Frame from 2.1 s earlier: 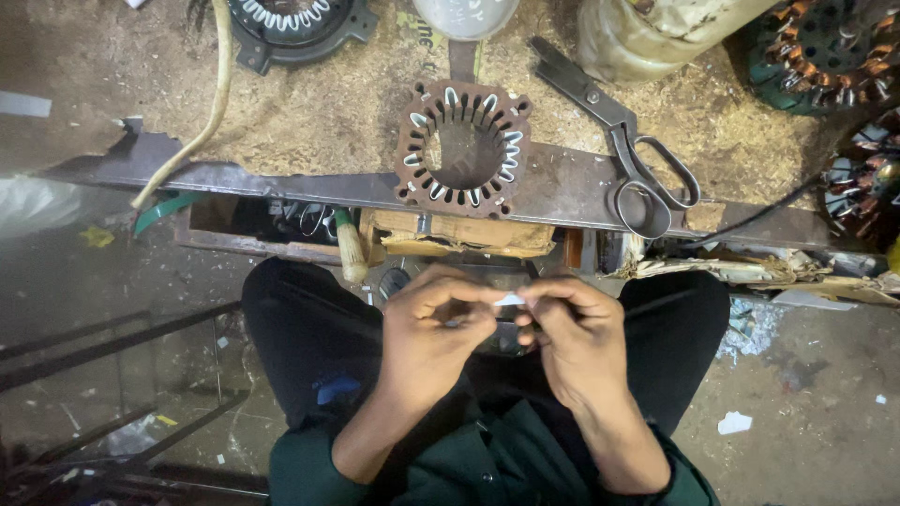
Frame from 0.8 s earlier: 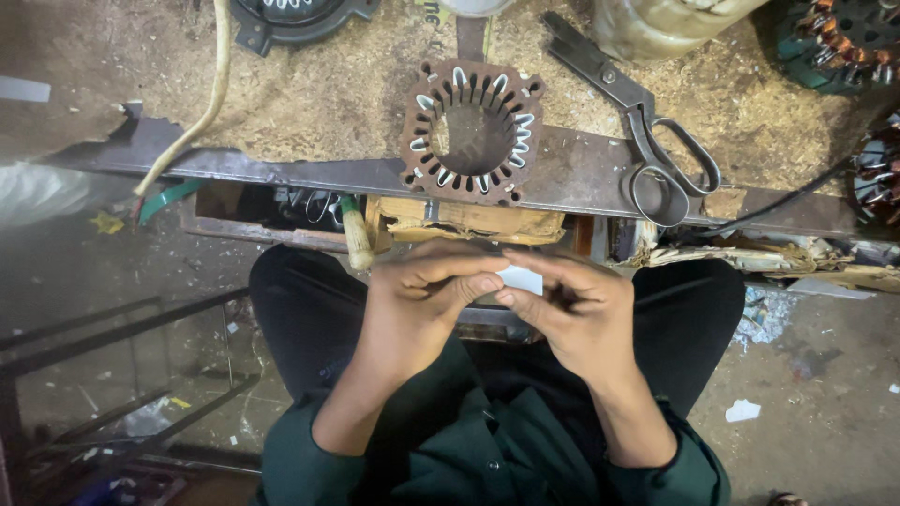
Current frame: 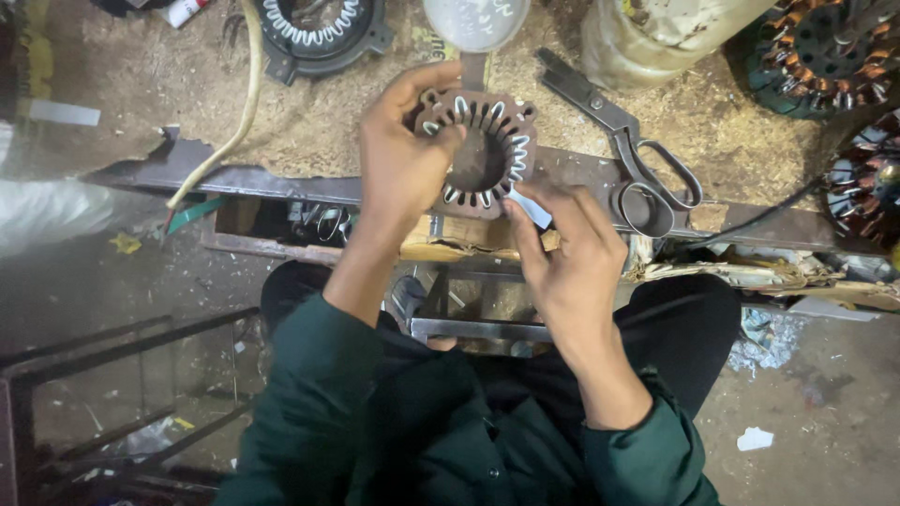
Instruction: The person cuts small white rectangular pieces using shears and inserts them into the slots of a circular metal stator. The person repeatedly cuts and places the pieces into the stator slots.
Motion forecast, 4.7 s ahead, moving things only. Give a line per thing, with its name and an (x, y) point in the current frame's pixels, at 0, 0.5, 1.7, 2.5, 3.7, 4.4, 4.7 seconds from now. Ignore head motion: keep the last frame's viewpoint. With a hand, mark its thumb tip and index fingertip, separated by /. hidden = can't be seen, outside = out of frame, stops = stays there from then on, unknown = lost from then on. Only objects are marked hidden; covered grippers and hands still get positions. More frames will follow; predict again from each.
brown slotted metal stator: (474, 152) (525, 175) (535, 190) (542, 193) (553, 196) (541, 193) (542, 189)
small white insulation piece: (532, 209) (562, 247) (548, 251) hidden (567, 259) (553, 247) (548, 241)
left hand: (461, 129)/(456, 67) (499, 194)/(524, 170) (539, 212)/(559, 218) (550, 234)/(568, 234) (552, 228)/(579, 230) (528, 226)/(556, 230) (520, 223)/(555, 224)
right hand: (512, 206)/(524, 185) (543, 239)/(565, 228) (554, 258)/(568, 248) (572, 272)/(573, 253) (553, 280)/(584, 252) (555, 262)/(572, 250) (544, 255)/(561, 248)

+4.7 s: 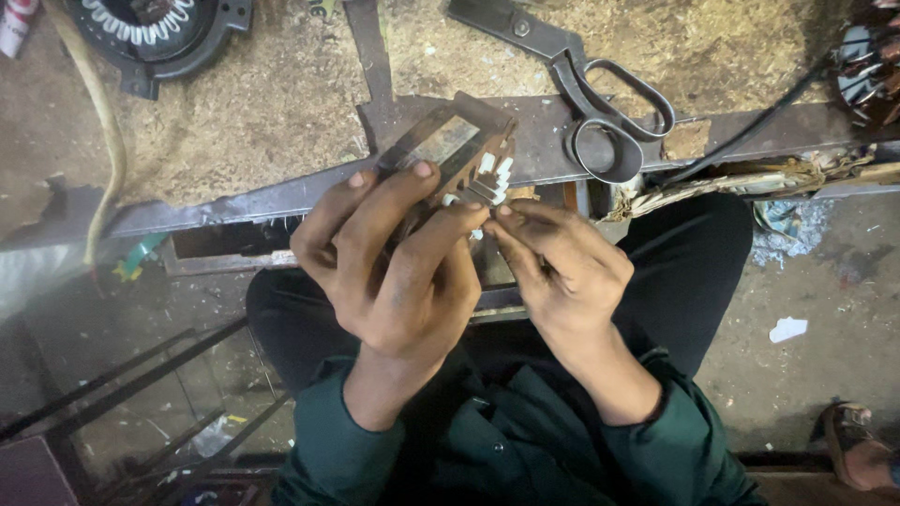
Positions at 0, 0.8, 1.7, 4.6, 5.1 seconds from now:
brown slotted metal stator: (453, 163) (443, 161) (478, 164) (343, 111) (343, 111)
large metal shears: (565, 56) (565, 56) (565, 56) (565, 56) (529, 67)
left hand: (439, 209)/(467, 210) (425, 202)/(452, 202) (483, 258)/(491, 246) outside outside
right hand: (491, 227)/(506, 217) (495, 226)/(504, 212) (479, 223)/(603, 115) outside (605, 103)/(606, 55)

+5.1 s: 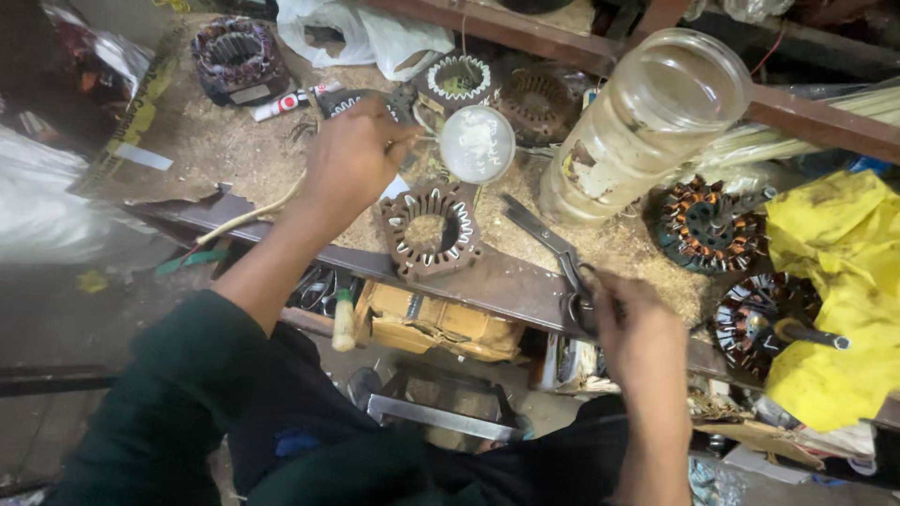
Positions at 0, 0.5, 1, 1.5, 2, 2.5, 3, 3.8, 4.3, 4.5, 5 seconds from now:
large metal shears: (565, 257) (595, 266) (525, 385) (528, 389) (542, 408) (539, 409) (524, 407) (516, 407) (513, 408) (509, 412) (555, 295)
small white insulation piece: hidden (386, 163) (501, 266) (520, 299) (526, 312) (532, 322) (512, 341) (506, 349) (501, 364) (499, 366) (488, 362)
left hand: (408, 141)/(417, 128) (383, 168)/(387, 146) (499, 288)/(501, 257) (525, 320)/(523, 295) (531, 337)/(527, 309) (535, 346)/(528, 320) (514, 339)/(514, 340) (508, 345)/(506, 350) (505, 344)/(503, 339) (504, 346)/(502, 341) (492, 358)/(498, 334)
right hand: (604, 293)/(608, 269) (613, 327)/(627, 278) (485, 412)/(499, 372) (489, 435)/(505, 387) (507, 439)/(513, 409) (499, 440)/(512, 406) (486, 440)/(503, 403) (484, 440)/(493, 416) (481, 444)/(486, 429) (478, 443)/(479, 443) (576, 362)/(576, 311)

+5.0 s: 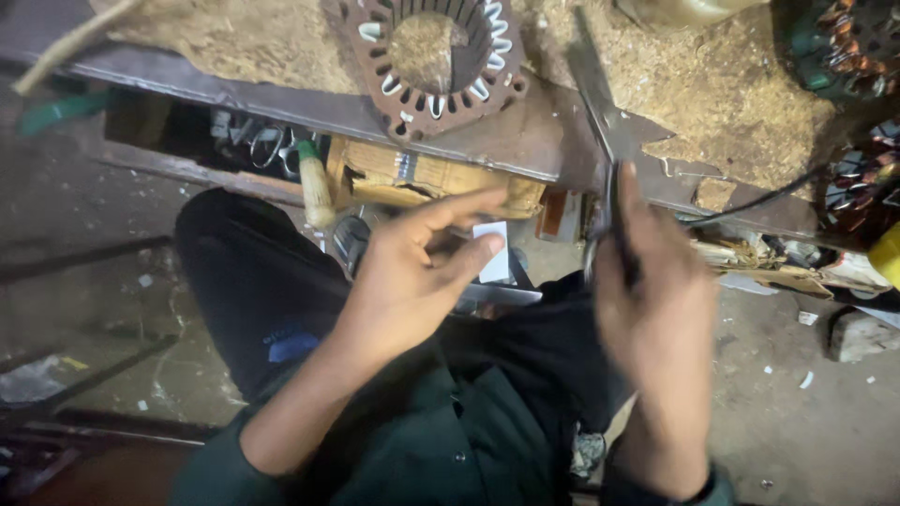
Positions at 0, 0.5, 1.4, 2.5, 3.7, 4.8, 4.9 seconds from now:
brown slotted metal stator: (433, 53) (433, 53) (433, 53) (433, 53) (540, 56) (553, 51) (559, 51)
large metal shears: (609, 155) (654, 32) stops
small white insulation piece: (491, 250) (516, 236) (508, 260) (546, 112) (528, 132) (546, 122) (545, 123)
left hand: (498, 245)/(506, 207) (491, 237)/(501, 211) (488, 263)/(497, 244) (448, 24)/outside (557, 21)/outside (538, 65)/outside (545, 75)/outside
right hand: (611, 245)/(630, 175) (539, 255)/(532, 234) (526, 272)/(531, 245) (532, 124)/(543, 90) (539, 147)/(547, 131) (556, 144)/(574, 124) (557, 146)/(567, 128)

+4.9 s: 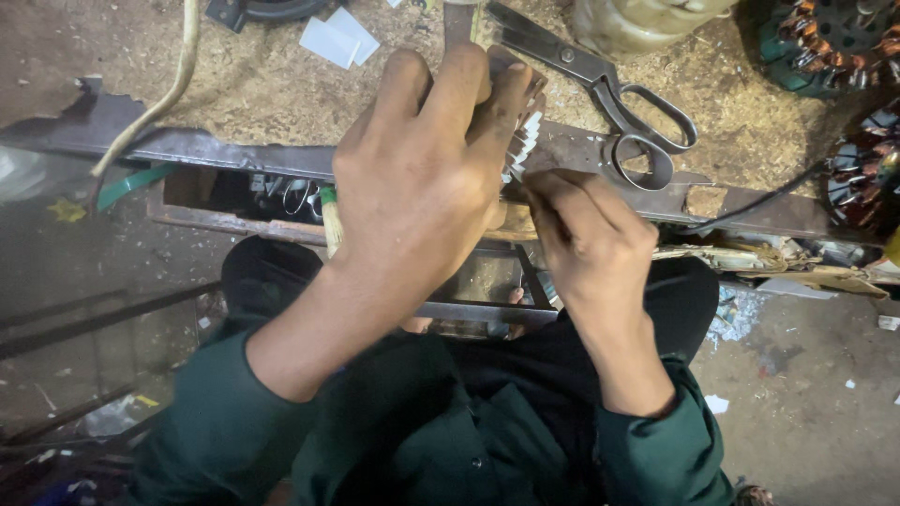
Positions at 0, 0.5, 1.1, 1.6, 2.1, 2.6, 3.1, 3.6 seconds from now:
brown slotted metal stator: (503, 124) (499, 131) (496, 136) (500, 134) (504, 133) (453, 139) (402, 122) (402, 122)
large metal shears: (605, 82) (605, 82) (605, 82) (605, 82) (605, 82) (605, 82) (600, 72) (628, 125)
left hand: (494, 144)/(518, 58) (488, 115)/(509, 62) (478, 126)/(503, 70) (471, 125)/(509, 63) (476, 134)/(518, 60) (421, 111)/(422, 40) (336, 16)/outside outside
right hand: (533, 192)/(536, 177) (526, 196)/(548, 176) (512, 195)/(530, 184) (527, 189)/(534, 179) (526, 185)/(535, 170) (558, 175)/(561, 157) (660, 149)/(654, 86) (644, 195)/(664, 136)

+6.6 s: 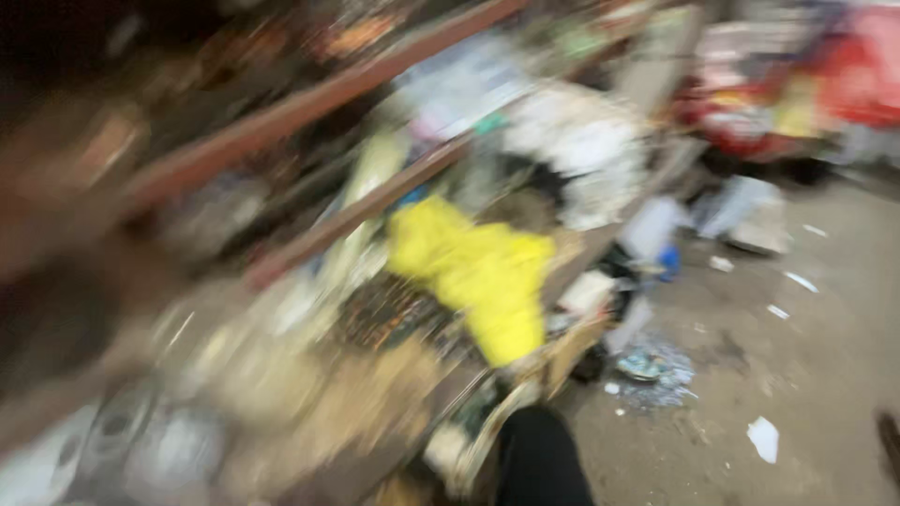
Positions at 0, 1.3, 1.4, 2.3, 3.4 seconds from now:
right hand: (429, 501)/(432, 451) outside outside outside outside

